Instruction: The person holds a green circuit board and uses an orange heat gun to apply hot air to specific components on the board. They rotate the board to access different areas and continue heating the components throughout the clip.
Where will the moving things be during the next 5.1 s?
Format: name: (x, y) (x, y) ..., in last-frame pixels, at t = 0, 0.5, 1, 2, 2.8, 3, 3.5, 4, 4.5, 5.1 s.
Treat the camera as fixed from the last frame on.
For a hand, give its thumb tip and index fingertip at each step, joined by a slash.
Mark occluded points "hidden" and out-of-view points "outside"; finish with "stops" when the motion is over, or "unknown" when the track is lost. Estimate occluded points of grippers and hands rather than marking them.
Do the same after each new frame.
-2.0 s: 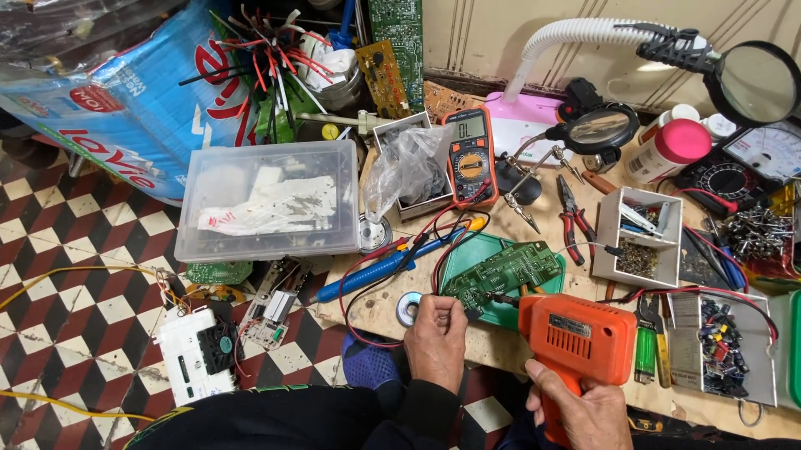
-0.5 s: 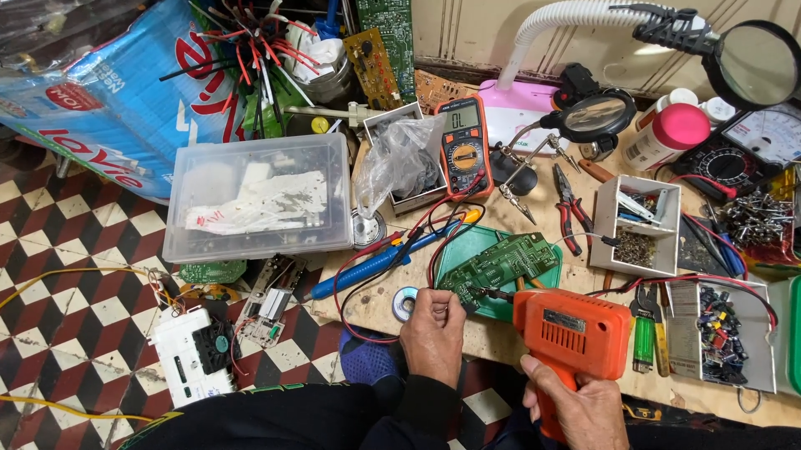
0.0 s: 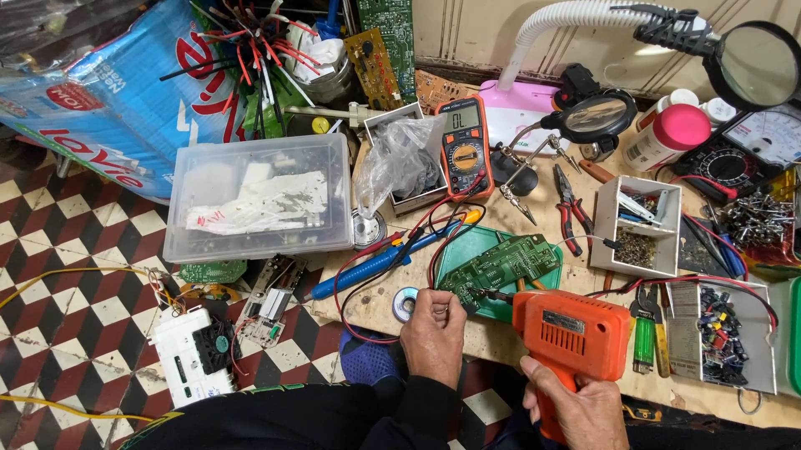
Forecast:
orange heat gun: (571, 335) (569, 334) (567, 335) (562, 334) (561, 335) (562, 334) (562, 333) (561, 334) (577, 333) (591, 332)
right hand: (525, 359)/(529, 394) (524, 360)/(525, 376) (522, 359)/(521, 371) (521, 357)/(517, 372) (519, 356)/(516, 375) (520, 356)/(515, 377) (520, 355)/(515, 376) (519, 355)/(516, 380) (531, 354)/(521, 375) (540, 352)/(528, 371)

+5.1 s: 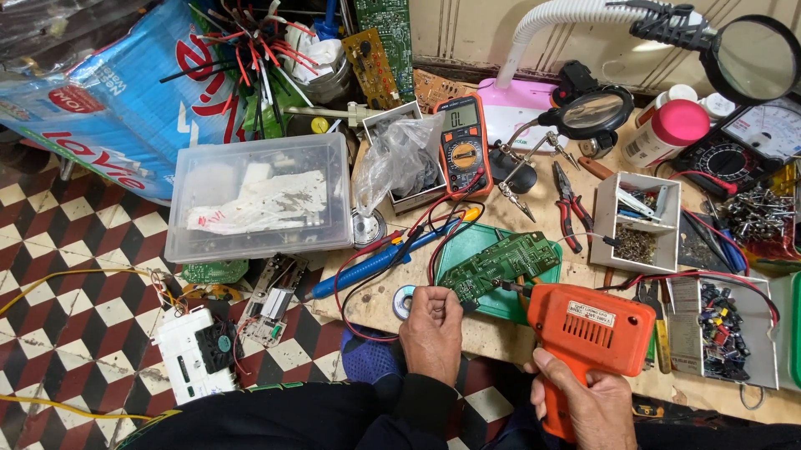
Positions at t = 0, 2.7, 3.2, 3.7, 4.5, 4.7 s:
orange heat gun: (589, 330) (659, 236) (661, 241) (647, 249) (653, 247) (653, 247)
green circuit board: (499, 266) hidden hidden (450, 279) (487, 287) (494, 301)
right hand: (539, 350)/(527, 370) (655, 241)/(622, 244) (650, 261)/(632, 266) (620, 275)/(643, 279) (595, 299)/(569, 276) (554, 302)/(554, 299)

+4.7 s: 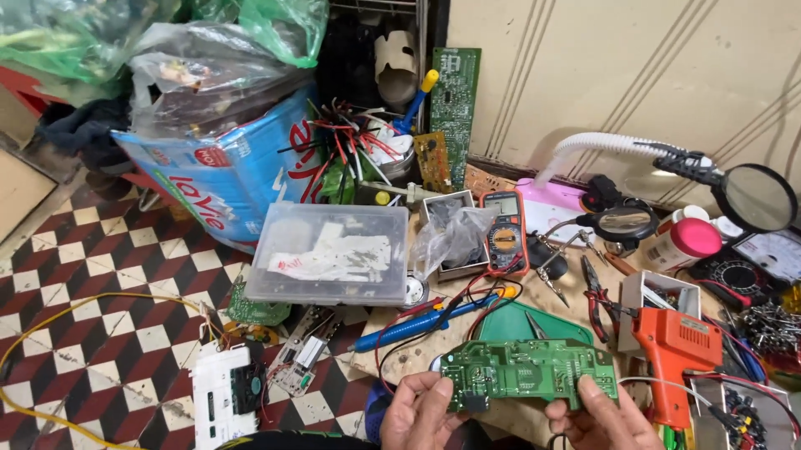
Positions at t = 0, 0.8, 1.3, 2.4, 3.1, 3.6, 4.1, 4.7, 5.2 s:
left hand: (444, 379)/(443, 380) (444, 374)/(440, 358) (445, 378)/(442, 368) (452, 379)/(447, 369) (455, 381)/(453, 368) (454, 385)/(452, 370) (457, 385)/(455, 371) (460, 388)/(461, 372) (462, 391)/(463, 374)
right hand: (584, 381)/(582, 380) (576, 392)/(606, 387) (570, 396)/(584, 389) (571, 392)/(577, 388) (577, 389)/(598, 398) (579, 397)/(580, 396) (578, 395)/(581, 396) (581, 392)/(588, 405) (577, 389)/(561, 384)

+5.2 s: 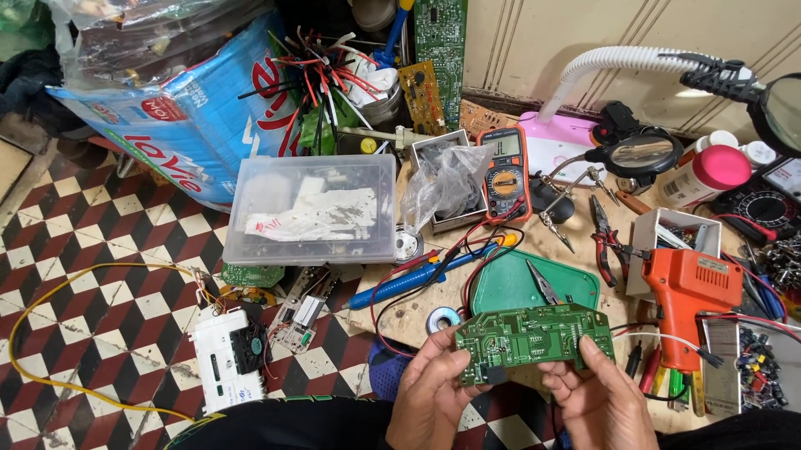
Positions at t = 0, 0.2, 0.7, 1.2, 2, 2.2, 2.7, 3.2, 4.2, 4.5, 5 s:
right hand: (584, 342)/(568, 336) (581, 340)/(565, 335) (581, 340)/(564, 332) (590, 342)/(580, 345) (591, 343)/(576, 337) (589, 343)/(584, 349) (585, 343)/(571, 334) (585, 341)/(572, 333) (586, 339)/(564, 331) (583, 341)/(566, 336) (579, 343)/(566, 345)

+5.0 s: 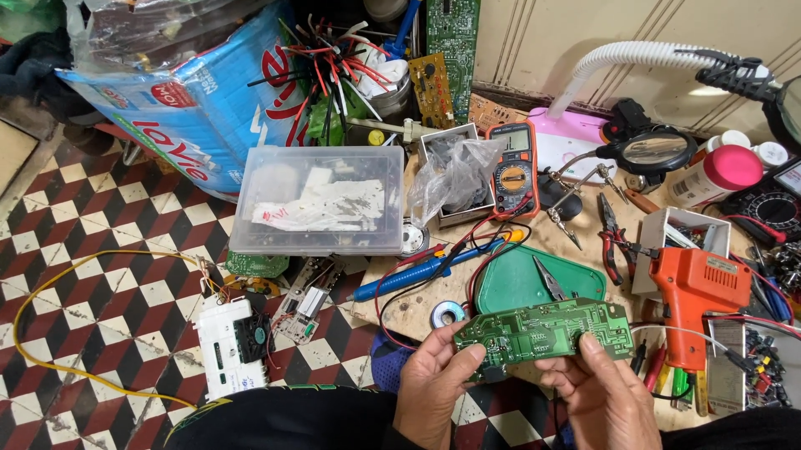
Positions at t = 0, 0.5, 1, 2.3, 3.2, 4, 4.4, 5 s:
green circuit board: (542, 333) (542, 336) (541, 336) (545, 339) (540, 339) (538, 331) (532, 312) (530, 308)
right hand: (584, 339)/(571, 341) (583, 341)/(584, 353) (582, 342)/(589, 361) (584, 346)/(595, 382) (582, 345)/(605, 379) (556, 345)/(565, 363) (518, 370)/(532, 343) (517, 376)/(530, 341)

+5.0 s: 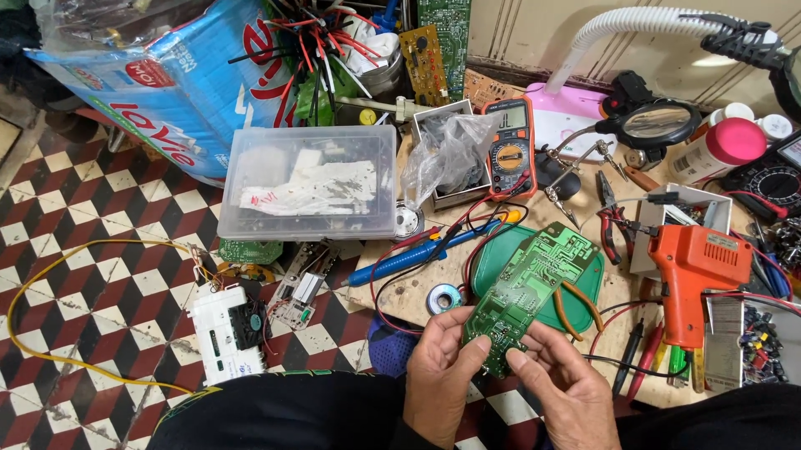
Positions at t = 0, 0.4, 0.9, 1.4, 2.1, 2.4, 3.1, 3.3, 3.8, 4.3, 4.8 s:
green circuit board: (527, 291) (522, 291) (522, 291) (521, 291) (510, 292) (508, 292) (506, 287) (509, 288) (511, 290) (509, 289) (504, 299)
right hand: (513, 360)/(527, 324) (515, 357)/(525, 322) (516, 356)/(528, 322) (516, 356)/(527, 323) (519, 355)/(526, 319) (519, 358)/(525, 320) (518, 357)/(528, 319) (521, 357)/(530, 318) (523, 357)/(530, 319) (523, 355)/(528, 319) (529, 351)/(529, 312)

